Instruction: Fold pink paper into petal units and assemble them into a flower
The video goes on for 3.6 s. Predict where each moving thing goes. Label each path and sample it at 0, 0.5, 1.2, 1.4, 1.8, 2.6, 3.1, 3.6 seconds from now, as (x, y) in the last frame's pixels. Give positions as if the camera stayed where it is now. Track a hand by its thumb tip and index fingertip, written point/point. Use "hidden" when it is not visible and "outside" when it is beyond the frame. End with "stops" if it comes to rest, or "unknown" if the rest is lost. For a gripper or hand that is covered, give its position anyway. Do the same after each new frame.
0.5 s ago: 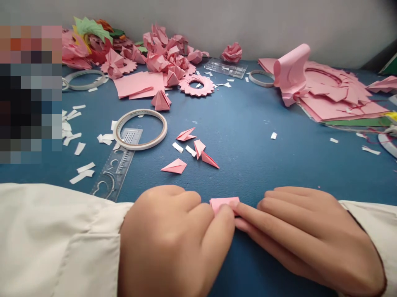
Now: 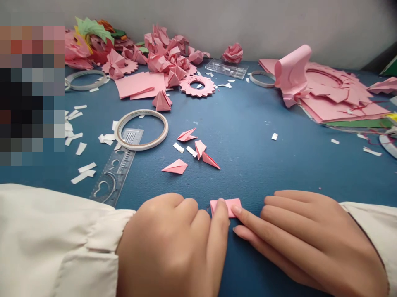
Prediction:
left hand: (209, 210)/(218, 219) (247, 244)/(238, 211) (253, 259)/(233, 216) (240, 247)/(224, 218) (250, 254)/(224, 219) (265, 277)/(232, 229) (231, 240)/(201, 232) unknown
right hand: (243, 218)/(231, 216) (241, 218)/(224, 207) (242, 215)/(224, 207) (244, 215)/(225, 208) (244, 218)/(229, 216) (226, 268)/(225, 234) (229, 221)/(252, 242) (230, 268)/(243, 232)

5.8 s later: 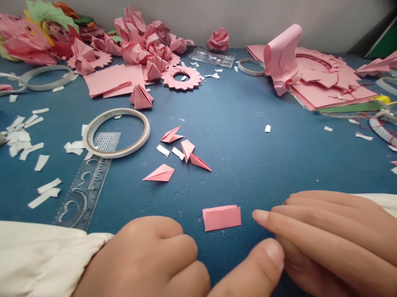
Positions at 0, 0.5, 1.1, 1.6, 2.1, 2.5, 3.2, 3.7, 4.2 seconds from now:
small pink paper square: (222, 218) (222, 218) (222, 218) (224, 217) (233, 222) (227, 212) (226, 221) (225, 217) (220, 214)
left hand: (211, 257)/(227, 246) (246, 252)/(266, 210) (195, 237)/(231, 230) (243, 236)/(232, 212) (212, 229)/(209, 262) (262, 248)/(234, 224) (223, 225)/(193, 278) (227, 225)/(209, 231) (260, 246)/(225, 222)

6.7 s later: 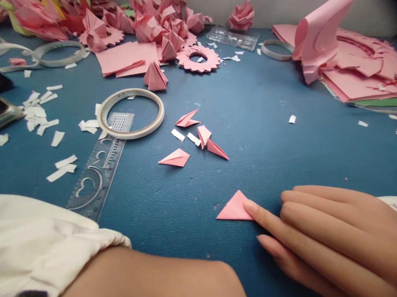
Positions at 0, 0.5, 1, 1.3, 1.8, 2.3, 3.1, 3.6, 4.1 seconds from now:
small pink paper square: (238, 208) (237, 208) (239, 204) (244, 207) (244, 208) (244, 204) (246, 207) (253, 214) (261, 223)
right hand: (251, 229)/(236, 213) (259, 226)/(237, 214) (253, 218)/(240, 224) (275, 217)/(247, 211) (272, 218)/(281, 254) (266, 217)/(266, 236) (262, 207)/(249, 216) (291, 235)/(283, 246) (271, 205)/(286, 249)

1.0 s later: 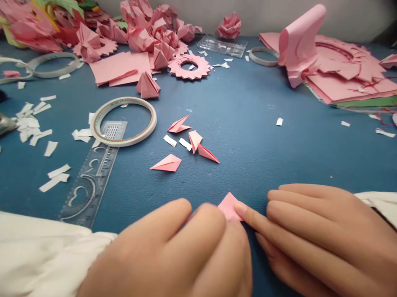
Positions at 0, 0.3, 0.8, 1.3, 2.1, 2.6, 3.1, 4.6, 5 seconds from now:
small pink paper square: (230, 207) (235, 209) (236, 210) (236, 207) (237, 210) (243, 216) (251, 225) (243, 212) (242, 211)
left hand: (234, 230)/(224, 249) (240, 243)/(235, 234) (236, 240)/(232, 233) (243, 242)/(242, 232) (235, 228)/(224, 246) (232, 248)/(225, 260) unknown
right hand: (243, 220)/(232, 226) (264, 218)/(237, 214) (262, 220)/(271, 255) (256, 219)/(256, 238) (252, 209)/(239, 218) (271, 236)/(270, 246) (259, 207)/(275, 249) (255, 215)/(238, 204) (257, 212)/(229, 188)

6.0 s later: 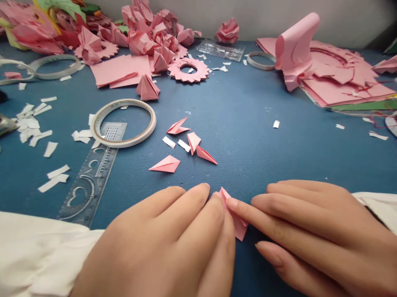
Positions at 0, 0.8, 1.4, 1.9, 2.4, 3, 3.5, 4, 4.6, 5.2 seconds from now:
small pink paper square: (235, 215) (237, 213) (233, 215) (228, 208) (228, 205) (228, 210) (230, 197) (226, 202) (230, 207) (231, 208)
left hand: (219, 216)/(219, 235) (233, 231)/(237, 230) (227, 238)/(230, 234) (237, 238)/(236, 227) (230, 231)/(225, 244) (213, 230)/(217, 245) (245, 258)/(236, 229) (257, 264)/(245, 222) (218, 222)/(222, 239) (230, 240)/(240, 224)
right hand: (235, 227)/(220, 202) (290, 258)/(228, 190) (262, 271)/(223, 213) (249, 253)/(217, 206) (254, 249)/(215, 201) (245, 213)/(217, 194) (241, 254)/(231, 211) (240, 211)/(228, 213) (247, 214)/(229, 207) (240, 222)/(226, 216)

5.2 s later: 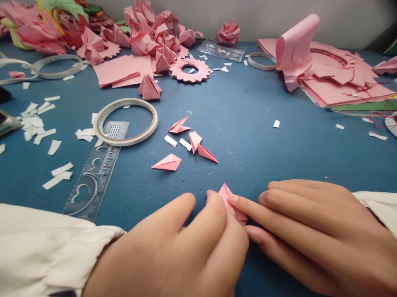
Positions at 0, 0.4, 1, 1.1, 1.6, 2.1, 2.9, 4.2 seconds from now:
small pink paper square: (231, 205) (232, 206) (232, 205) (232, 205) (233, 211) (236, 212) stops
left hand: (231, 236)/(241, 222) (231, 232)/(237, 226) (236, 234)/(243, 219) (236, 244)/(241, 224) (235, 248)/(232, 231) (232, 243)/(230, 232) (238, 266)/(225, 221) (261, 271)/(250, 221)
right hand: (241, 218)/(226, 213) (246, 224)/(223, 203) (249, 238)/(227, 213) (249, 254)/(235, 228) (235, 256)/(228, 210) (230, 275)/(250, 254) (231, 227)/(256, 247) (250, 204)/(230, 197)

